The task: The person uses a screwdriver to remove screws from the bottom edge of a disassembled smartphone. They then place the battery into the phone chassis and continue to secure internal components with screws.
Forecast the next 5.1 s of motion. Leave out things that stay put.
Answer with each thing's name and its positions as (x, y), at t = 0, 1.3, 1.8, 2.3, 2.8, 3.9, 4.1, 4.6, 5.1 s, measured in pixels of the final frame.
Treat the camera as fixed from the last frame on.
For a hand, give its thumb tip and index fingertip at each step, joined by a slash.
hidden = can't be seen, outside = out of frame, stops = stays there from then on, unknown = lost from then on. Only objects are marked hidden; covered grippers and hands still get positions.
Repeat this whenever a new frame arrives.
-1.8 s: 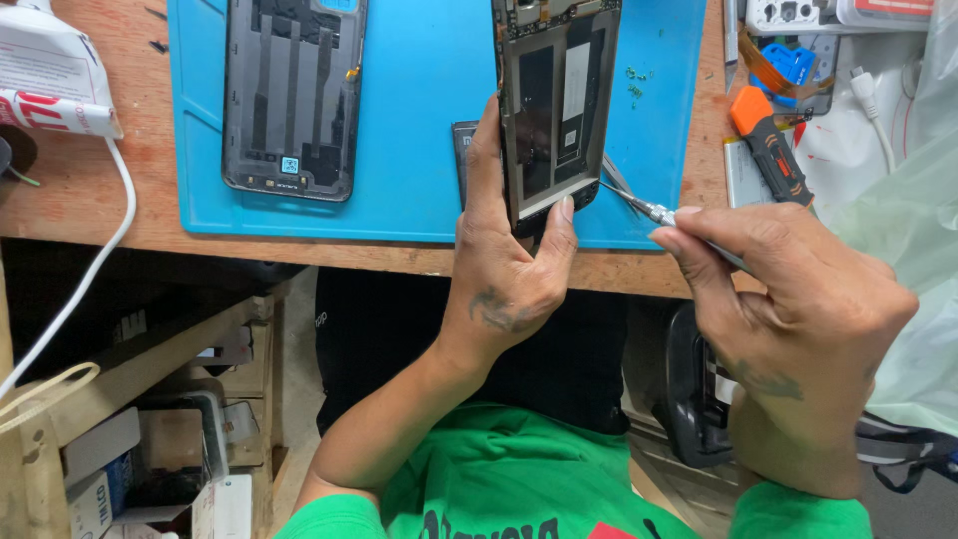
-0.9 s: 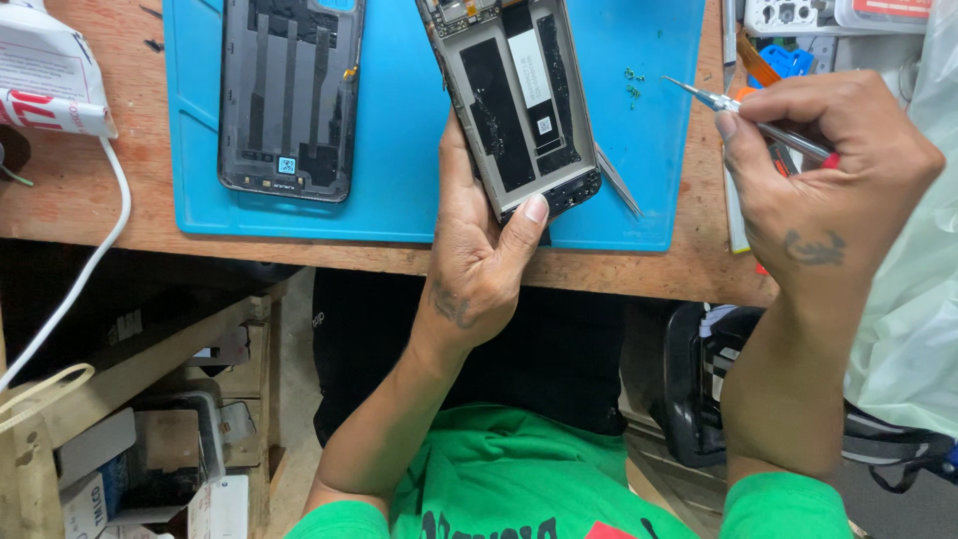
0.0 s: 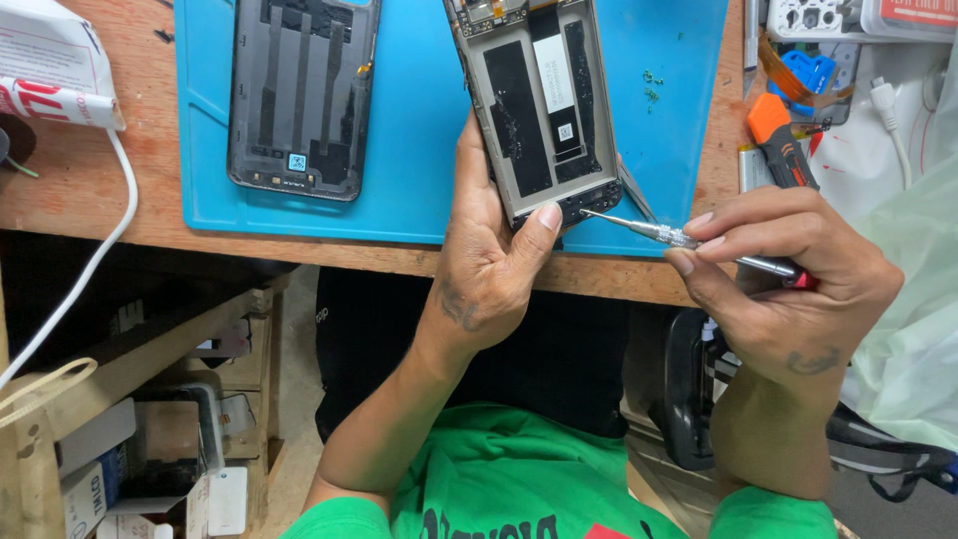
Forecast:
opened smartphone chassis: (534, 93) (540, 94) (538, 96) (538, 96) (549, 93) (562, 99) stops
silver precision screwdriver with red cap: (698, 244) (714, 258) (699, 258) (699, 260) (697, 264) (674, 270) stops
left hand: (553, 210)/(497, 102) (579, 205)/(498, 94) (575, 205)/(492, 94) (576, 208)/(498, 98) (565, 215)/(495, 102) (563, 227)/(502, 112) stops
right hand: (675, 249)/(712, 245) (691, 259)/(729, 258) (676, 264)/(714, 257) (677, 268)/(715, 260) (673, 264)/(707, 255) (659, 245)/(708, 228) (646, 270)/(705, 234) (648, 256)/(691, 243) (647, 262)/(687, 241)

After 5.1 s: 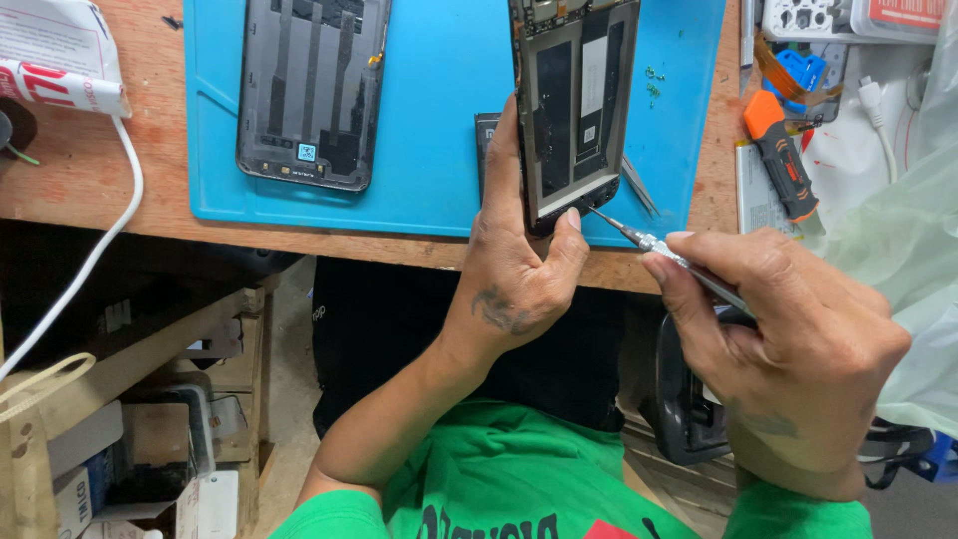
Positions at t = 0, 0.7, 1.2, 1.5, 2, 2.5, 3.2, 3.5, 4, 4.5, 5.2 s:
opened smartphone chassis: (573, 93) (553, 90) (539, 88) (537, 87) (547, 89) (550, 89) (582, 92) (583, 92) (586, 92) (582, 92) (574, 87)
silver precision screwdriver with red cap: (678, 262) (758, 183) (736, 166) (731, 159) (719, 248) (697, 239) (685, 254) (686, 252) (684, 253) (676, 253) (726, 247)
left hand: (569, 219)/(513, 104) (564, 219)/(496, 102) (564, 213)/(493, 99) (561, 211)/(489, 99) (557, 221)/(494, 103) (562, 220)/(494, 105) (567, 222)/(516, 113) (572, 219)/(516, 116) (574, 216)/(519, 110) (574, 218)/(519, 114) (568, 222)/(510, 97)
right hand: (651, 252)/(690, 231) (740, 190)/(765, 194) (717, 167)/(740, 176) (719, 163)/(730, 165) (697, 243)/(754, 249) (671, 229)/(721, 238) (676, 247)/(742, 222) (686, 248)/(730, 219) (679, 234)/(705, 229) (647, 240)/(690, 229) (722, 234)/(752, 221)

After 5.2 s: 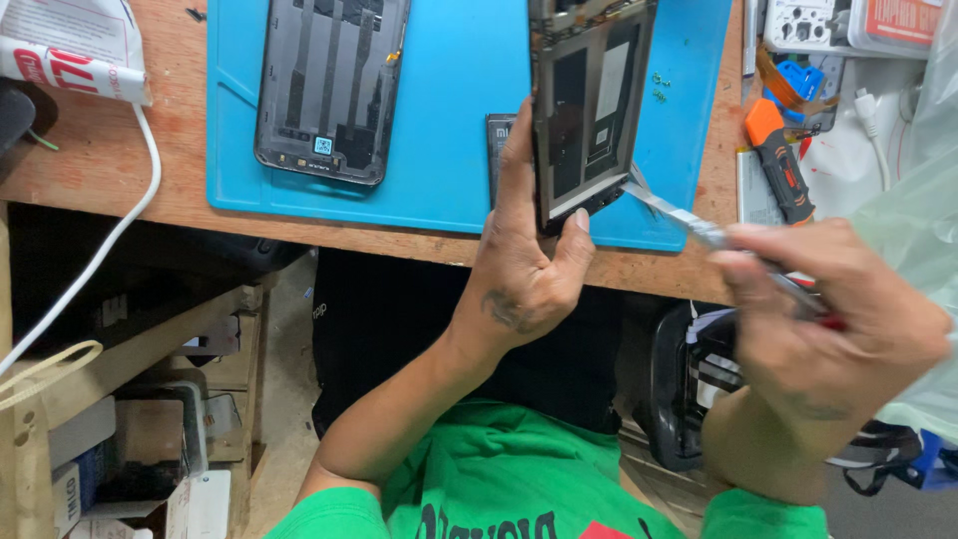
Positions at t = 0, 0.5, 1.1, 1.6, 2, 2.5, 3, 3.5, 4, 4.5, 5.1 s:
opened smartphone chassis: (587, 90) (594, 90) (542, 89) (518, 86) (512, 79) (512, 79) (496, 76) (495, 80) (496, 79) (498, 82) (512, 91)
silver precision screwdriver with red cap: (730, 247) (693, 191) (701, 181) (788, 113) (783, 94) (779, 84) (746, 176) (612, 265) (609, 263) (612, 264) (622, 277)
left hand: (576, 221)/(525, 97) (583, 236)/(537, 105) (557, 130)/(618, 93) (534, 155)/(596, 83) (527, 149)/(591, 90) (506, 117)/(587, 85) (449, 104)/(569, 98) (424, 123)/(564, 101) (432, 124)/(572, 110) (436, 129)/(571, 113) (453, 158)/(578, 115)
right hand: (727, 234)/(755, 222) (661, 214)/(657, 194) (695, 202)/(679, 180) (770, 116)/(788, 99) (768, 94)/(783, 78) (764, 96)/(777, 70) (732, 182)/(762, 162) (598, 271)/(624, 250) (590, 267)/(614, 250) (592, 267)/(616, 251) (612, 278)/(625, 250)

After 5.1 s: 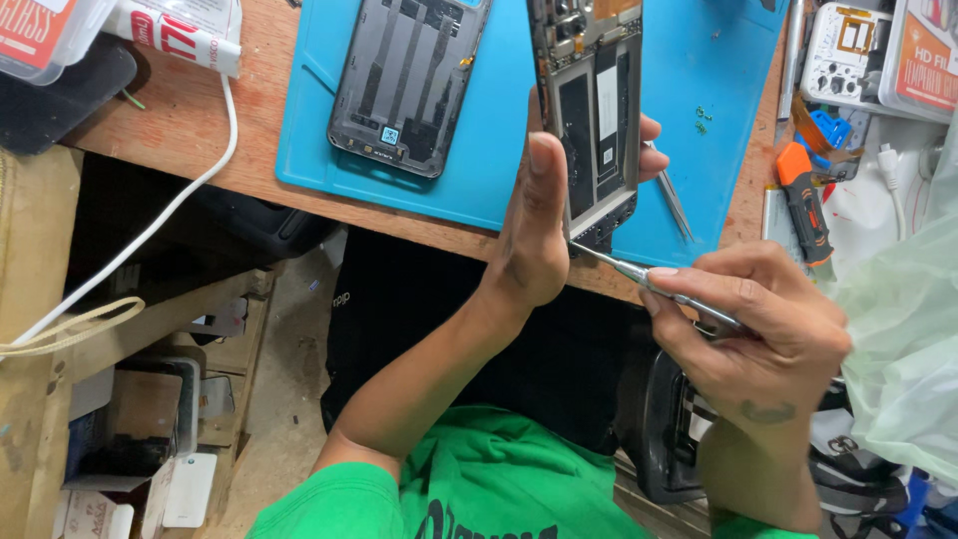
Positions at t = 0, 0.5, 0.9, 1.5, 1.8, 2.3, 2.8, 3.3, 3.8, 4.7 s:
opened smartphone chassis: (587, 102) (600, 110) (580, 104) (574, 97) (572, 93) (574, 94) (576, 88) (578, 90) (571, 90) (564, 96)
silver precision screwdriver with red cap: (665, 287) (698, 301) (679, 303) (670, 298) (669, 298) (666, 298) (668, 296) (671, 296) (681, 292) (812, 168)
left hand: (534, 156)/(637, 132) (545, 192)/(610, 102) (518, 173)/(601, 107) (494, 163)/(619, 115) (498, 159)/(625, 117) (505, 155)/(624, 116) (505, 150)/(622, 114) (513, 151)/(624, 118) (528, 151)/(622, 111) (528, 135)/(612, 102)
right hand: (652, 288)/(671, 261) (663, 287)/(723, 267) (666, 291)/(710, 247) (664, 267)/(701, 246) (652, 288)/(691, 264) (649, 270)/(694, 245) (651, 270)/(692, 245) (638, 287)/(696, 263) (656, 302)/(748, 289) (795, 160)/(853, 168)

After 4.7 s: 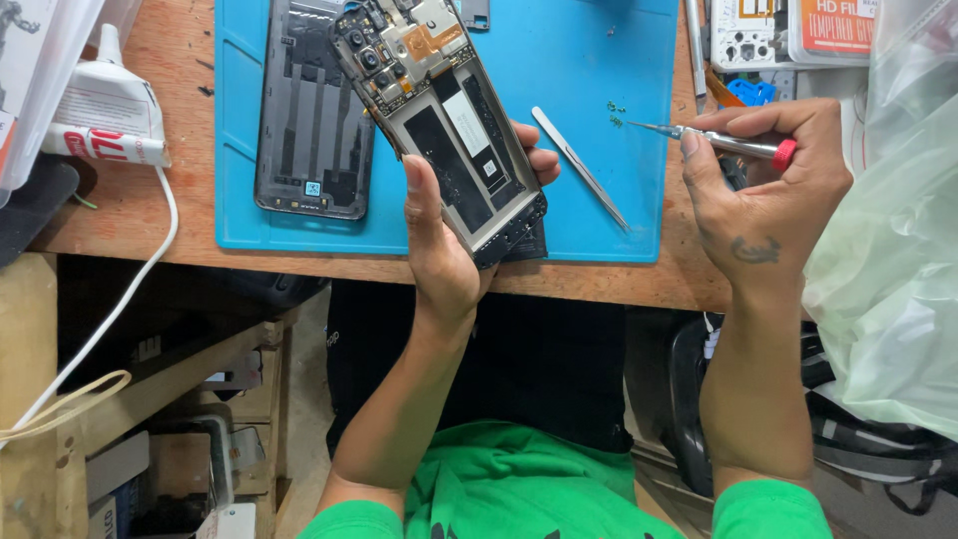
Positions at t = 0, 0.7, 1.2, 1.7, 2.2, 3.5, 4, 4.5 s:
opened smartphone chassis: (442, 126) (444, 128) (443, 127) (448, 125) (530, 117) (572, 109) (570, 111) (557, 107)
silver precision screwdriver with red cap: (709, 139) (713, 128) (735, 138) (689, 156) (690, 177) (716, 193) (714, 199) (727, 214)
left hand: (409, 169)/(497, 119) (412, 174)/(506, 128) (412, 171)/(499, 128) (414, 169)/(510, 133) (531, 147)/(554, 100) (552, 125)/(599, 127) (550, 130)/(602, 127) (519, 142)/(606, 123)
right hand: (694, 134)/(744, 133) (692, 128)/(748, 125) (717, 134)/(777, 141) (678, 155)/(735, 153) (675, 177)/(735, 183) (703, 194)/(766, 196) (694, 199)/(758, 198) (700, 221)/(769, 218)

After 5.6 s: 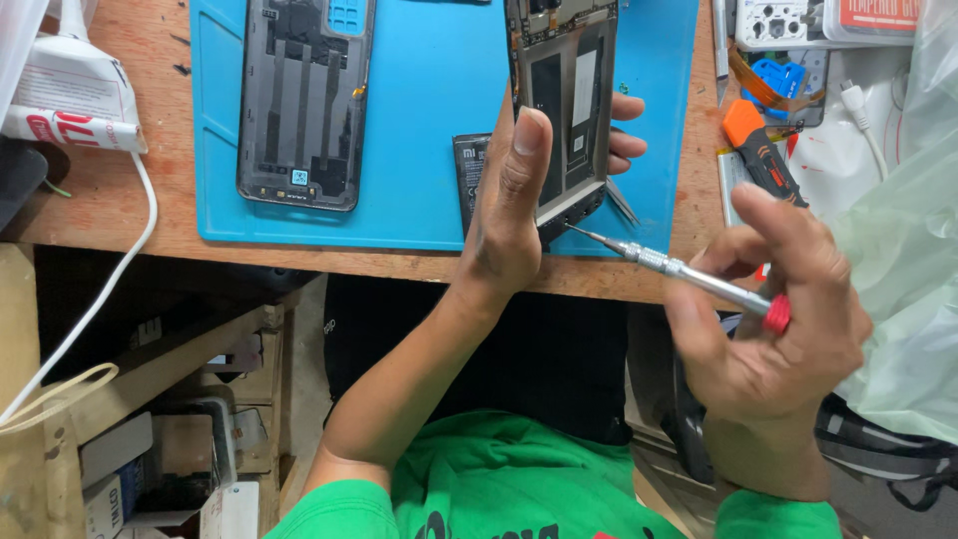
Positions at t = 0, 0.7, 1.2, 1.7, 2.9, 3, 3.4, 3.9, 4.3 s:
opened smartphone chassis: (563, 93) (558, 94) (555, 88) (559, 87) (488, 76) (484, 76) (476, 74) stops
silver precision screwdriver with red cap: (678, 269) (667, 274) (668, 264) (671, 269) (684, 165) (697, 167) (689, 245) (642, 245) (640, 246)
left hand: (527, 141)/(609, 108) (544, 124)/(599, 96) (542, 120)/(595, 102) (540, 123)/(600, 100) (481, 112)/(564, 72) (481, 110)/(561, 70) (443, 106)/(555, 76) (429, 110)/(554, 73) (427, 112)/(552, 71)
right hand: (681, 268)/(751, 215) (668, 260)/(692, 221) (658, 274)/(704, 229) (642, 268)/(703, 243) (662, 156)/(716, 156) (673, 163)/(726, 164) (675, 246)/(749, 244) (629, 254)/(696, 260) (627, 256)/(694, 259)

